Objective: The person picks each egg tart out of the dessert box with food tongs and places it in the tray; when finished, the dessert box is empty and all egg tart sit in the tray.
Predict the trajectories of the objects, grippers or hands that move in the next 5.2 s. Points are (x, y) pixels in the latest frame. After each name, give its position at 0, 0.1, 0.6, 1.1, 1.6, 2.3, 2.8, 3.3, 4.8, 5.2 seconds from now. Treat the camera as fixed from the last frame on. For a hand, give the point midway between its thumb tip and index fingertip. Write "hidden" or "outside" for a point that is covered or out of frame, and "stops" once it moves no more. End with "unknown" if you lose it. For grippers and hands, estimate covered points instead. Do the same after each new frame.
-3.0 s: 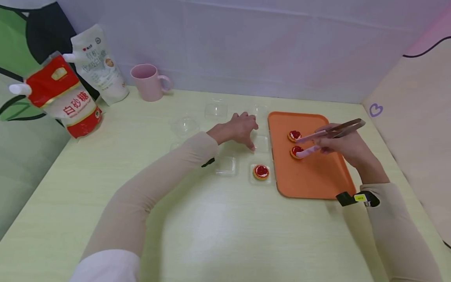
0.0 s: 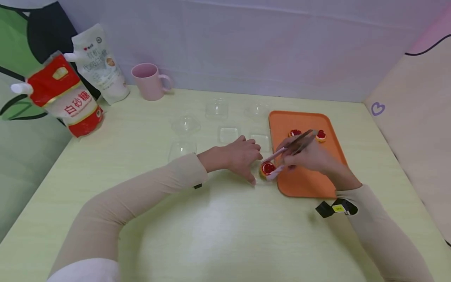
metal food tongs with pink tips: (290, 150) (299, 146) (351, 133) (350, 139) (351, 138) (353, 137) (363, 133) (357, 121) (340, 105) (339, 116)
egg tart with red topping: (268, 169) (274, 164) (318, 144) (321, 150) stops
right hand: (273, 156) (281, 151) (326, 135) (329, 140) (329, 139) (330, 137) (337, 129) (342, 116) (327, 118) (329, 112)

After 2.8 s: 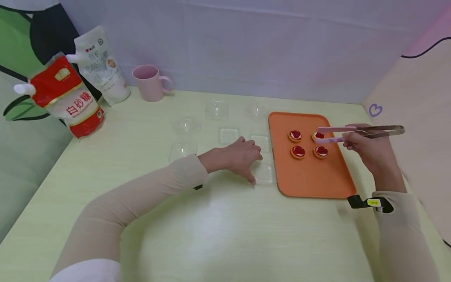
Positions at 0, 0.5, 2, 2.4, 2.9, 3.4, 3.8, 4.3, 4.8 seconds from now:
metal food tongs with pink tips: (361, 133) (355, 122) (339, 106) (338, 116) (354, 121) (365, 139) (357, 150) (356, 152) (361, 153)
right hand: (336, 130) (341, 116) (326, 119) (328, 113) (346, 111) (355, 126) (350, 138) (350, 143) (359, 145)

